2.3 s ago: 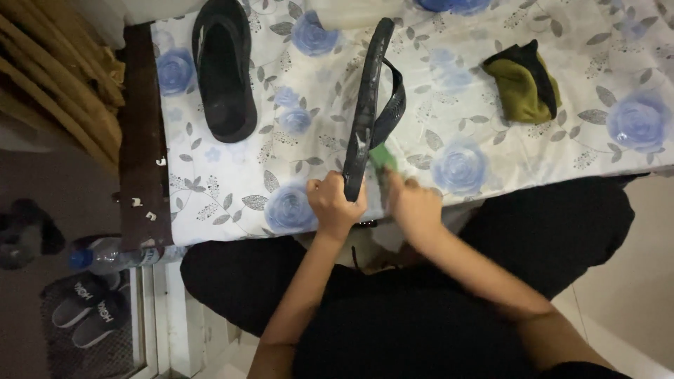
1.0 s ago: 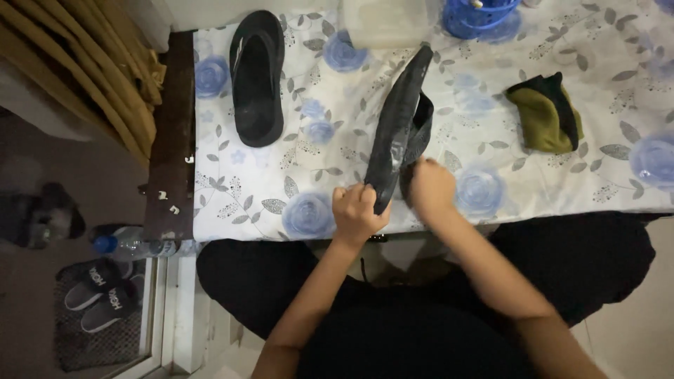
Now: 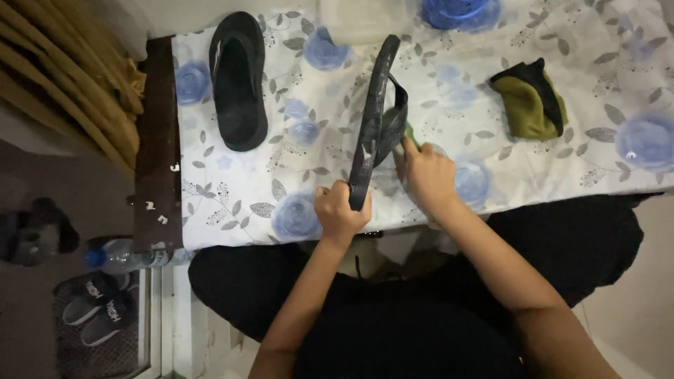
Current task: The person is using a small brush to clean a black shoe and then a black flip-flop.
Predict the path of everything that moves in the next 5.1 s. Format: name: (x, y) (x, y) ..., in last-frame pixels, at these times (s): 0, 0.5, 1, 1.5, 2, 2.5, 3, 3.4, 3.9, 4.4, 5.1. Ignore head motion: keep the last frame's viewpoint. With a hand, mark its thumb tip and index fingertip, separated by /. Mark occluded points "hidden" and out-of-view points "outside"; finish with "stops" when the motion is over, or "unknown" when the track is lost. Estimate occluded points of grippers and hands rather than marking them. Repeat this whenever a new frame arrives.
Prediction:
small green brush: (409, 139) (387, 177) (383, 177) (383, 182) (387, 174) (395, 158) (416, 137) (401, 162) (393, 172) (385, 175) (390, 165)
right hand: (410, 156)/(405, 140) (393, 200)/(393, 191) (382, 215)/(383, 193) (383, 224)/(385, 188) (395, 206)/(388, 176) (401, 175)/(396, 161) (419, 159)/(414, 136) (407, 187)/(400, 164) (402, 200)/(392, 171) (391, 216)/(386, 179) (393, 193)/(389, 162)

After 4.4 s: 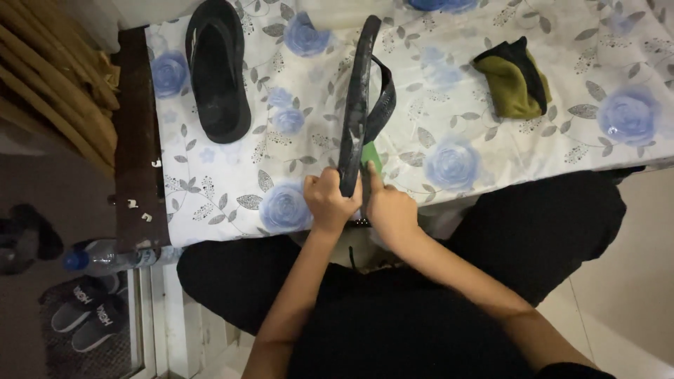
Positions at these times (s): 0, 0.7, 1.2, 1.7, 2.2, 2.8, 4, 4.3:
black flip-flop: (361, 105) (360, 109) (360, 109) (362, 108) (360, 107) (360, 106) (355, 120) (353, 120)
left hand: (349, 168)/(342, 188) (348, 169)/(343, 189) (353, 169)/(344, 190) (349, 170)/(345, 189) (349, 168)/(344, 182) (353, 168)/(342, 183) (359, 177)/(340, 184) (352, 174)/(340, 190)
right hand: (379, 201)/(373, 165) (381, 179)/(375, 148) (384, 187)/(373, 153) (384, 175)/(382, 167) (387, 172)/(385, 164) (384, 176)/(380, 169) (370, 206)/(368, 173) (373, 172)/(373, 161)

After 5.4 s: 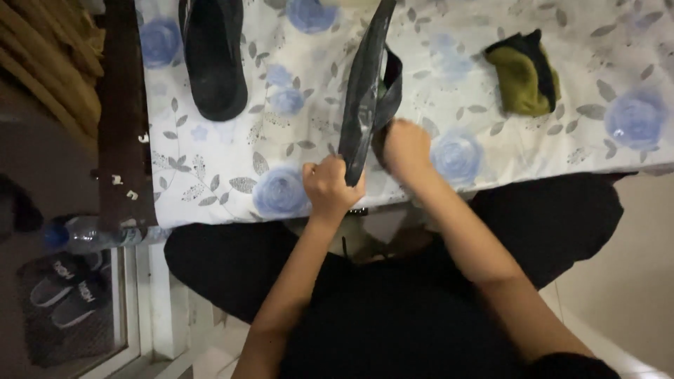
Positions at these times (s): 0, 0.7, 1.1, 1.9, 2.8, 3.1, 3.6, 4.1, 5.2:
black flip-flop: (369, 89) (368, 92) (363, 89) (360, 89) (368, 94) (363, 90) (360, 90) (351, 93) (367, 104)
small green brush: (386, 119) (384, 135) (398, 110) (382, 130) (408, 99) (388, 129) (373, 145) (365, 149) (390, 139)
left hand: (360, 159)/(345, 172) (360, 160)/(344, 165) (351, 159)/(340, 175) (350, 155)/(338, 173) (351, 160)/(342, 177) (354, 156)/(339, 174) (349, 157)/(336, 174) (345, 158)/(328, 172) (354, 166)/(343, 171)
right hand: (391, 136)/(389, 132) (388, 155)/(384, 142) (400, 131)/(392, 109) (392, 151)/(391, 139) (412, 123)/(405, 96) (395, 153)/(399, 140) (385, 177)/(385, 161) (381, 192)/(375, 160) (393, 164)/(388, 132)

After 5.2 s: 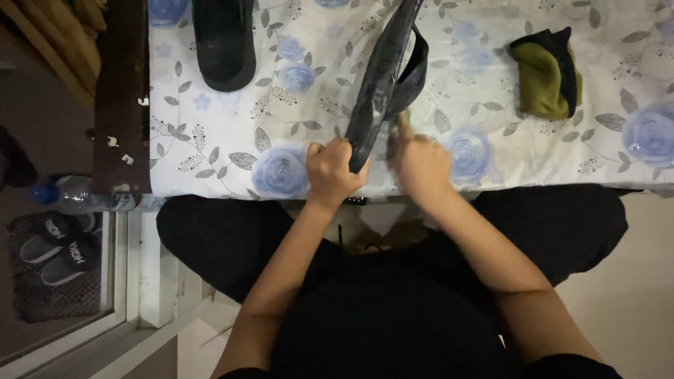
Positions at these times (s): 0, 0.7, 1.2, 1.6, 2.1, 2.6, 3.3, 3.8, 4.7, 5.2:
black flip-flop: (383, 78) (389, 76) (389, 73) (388, 66) (393, 50) (389, 34) (383, 42) (387, 34) (392, 40) (392, 38)
small green brush: (403, 118) (412, 107) (409, 109) (408, 100) (385, 118) (393, 111) (418, 66) (407, 81) (408, 67) (402, 69)
left hand: (363, 145)/(351, 150) (366, 147)/(352, 142) (366, 143)/(351, 146) (362, 135)/(348, 154) (366, 126)/(331, 89) (380, 104)/(356, 104) (380, 94)/(357, 104) (385, 98)/(361, 100) (392, 106)/(366, 96) (390, 101)/(366, 101)
right hand: (404, 146)/(402, 111) (409, 128)/(412, 104) (408, 131)/(412, 118) (407, 124)/(410, 105) (396, 156)/(388, 118) (398, 156)/(392, 121) (421, 109)/(418, 65) (411, 114)/(407, 85) (406, 110)/(412, 88) (404, 106)/(407, 87)

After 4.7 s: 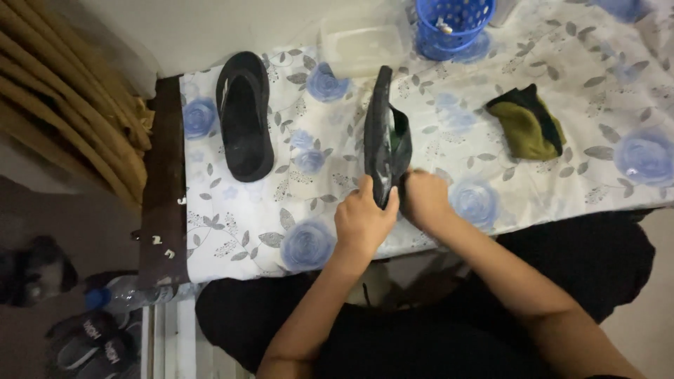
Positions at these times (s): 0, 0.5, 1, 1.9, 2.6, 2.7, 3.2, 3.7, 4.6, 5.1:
small green brush: (400, 158) (396, 161) (402, 167) (399, 190) (399, 186) (406, 169) (407, 171) (400, 179) (402, 187) (400, 191)
right hand: (405, 192)/(407, 174) (403, 189)/(402, 174) (408, 189)/(404, 167) (405, 236)/(401, 203) (400, 226)/(401, 191) (411, 194)/(404, 165) (414, 199)/(404, 170) (398, 200)/(398, 192) (413, 223)/(400, 193) (405, 228)/(396, 201)

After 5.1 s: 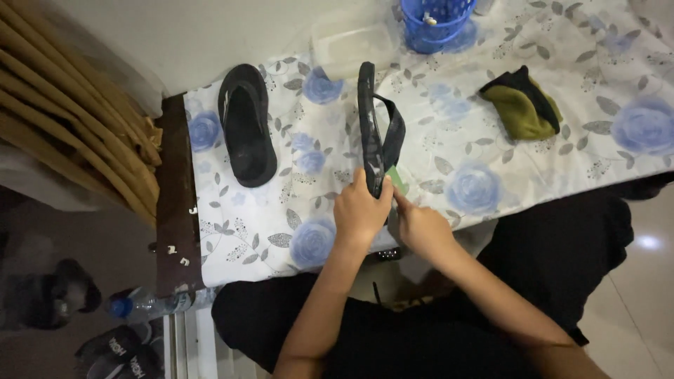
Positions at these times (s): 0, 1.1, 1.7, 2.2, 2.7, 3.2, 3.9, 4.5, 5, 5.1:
small green brush: (396, 181) (406, 129) (404, 143) (397, 181) (401, 129) (406, 147) (411, 138) (396, 176) (394, 171) (393, 177)
right hand: (404, 217)/(393, 192) (422, 158)/(406, 126) (416, 164)/(403, 148) (401, 215)/(397, 197) (415, 156)/(401, 129) (413, 175)/(407, 146) (426, 169)/(410, 139) (399, 213)/(397, 184) (400, 194)/(396, 166) (392, 215)/(396, 183)

